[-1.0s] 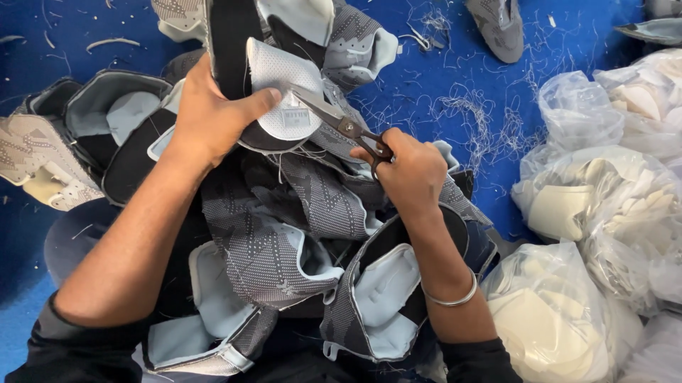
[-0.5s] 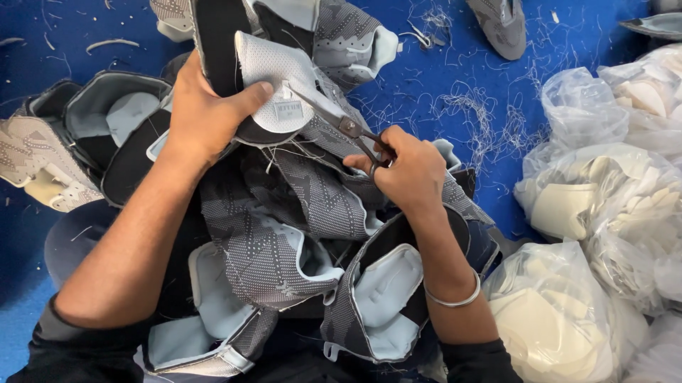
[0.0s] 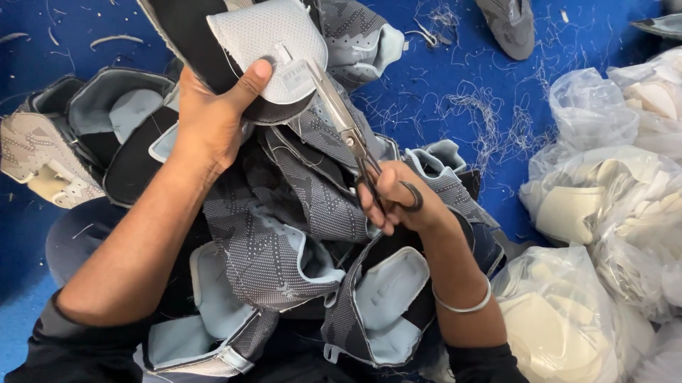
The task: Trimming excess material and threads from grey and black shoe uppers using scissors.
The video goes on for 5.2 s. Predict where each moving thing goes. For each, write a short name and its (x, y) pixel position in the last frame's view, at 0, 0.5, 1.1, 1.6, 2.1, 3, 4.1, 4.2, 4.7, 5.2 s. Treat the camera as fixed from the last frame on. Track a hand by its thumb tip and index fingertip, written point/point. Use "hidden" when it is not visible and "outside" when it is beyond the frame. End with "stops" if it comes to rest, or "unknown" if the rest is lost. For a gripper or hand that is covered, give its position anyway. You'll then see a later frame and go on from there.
metal scissors with black handles: (351, 138) (338, 143) (335, 145) (338, 142) (413, 95) (490, 110) (462, 117) (462, 116) (473, 131) (473, 136)
grey knit shoe upper with black lining: (247, 51) (256, 55) (250, 60) (250, 60) (289, 58) (332, 63) (327, 93) (325, 91) (225, 46) hidden
left hand: (267, 68)/(252, 32) (276, 76)/(271, 50) (285, 85)/(272, 49) (283, 88)/(268, 46) (253, 66)/(272, 48) (289, 128)/(303, 110) (257, 54)/(290, 59) (262, 57)/(291, 58) (204, 32)/(210, 13) (235, 15)/outside
right hand: (394, 178)/(369, 206) (379, 188)/(362, 209) (375, 188)/(363, 211) (366, 188)/(364, 207) (422, 136)/(382, 150) (448, 120)/(430, 121) (418, 138)/(396, 113) (415, 139)/(397, 113) (436, 126)/(412, 119) (450, 127)/(424, 129)

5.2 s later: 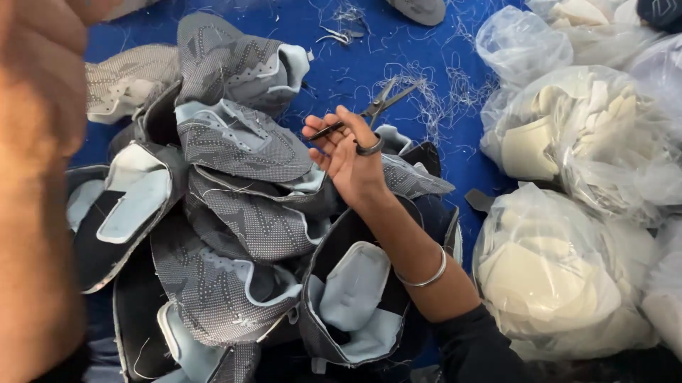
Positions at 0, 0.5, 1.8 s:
metal scissors with black handles: (373, 110) (369, 105) (371, 93)
stack of grey patterned shoe uppers: (243, 143) (243, 138) (187, 93)
left hand: (83, 93)/(86, 74) (236, 155)/(234, 125) (46, 2)/outside

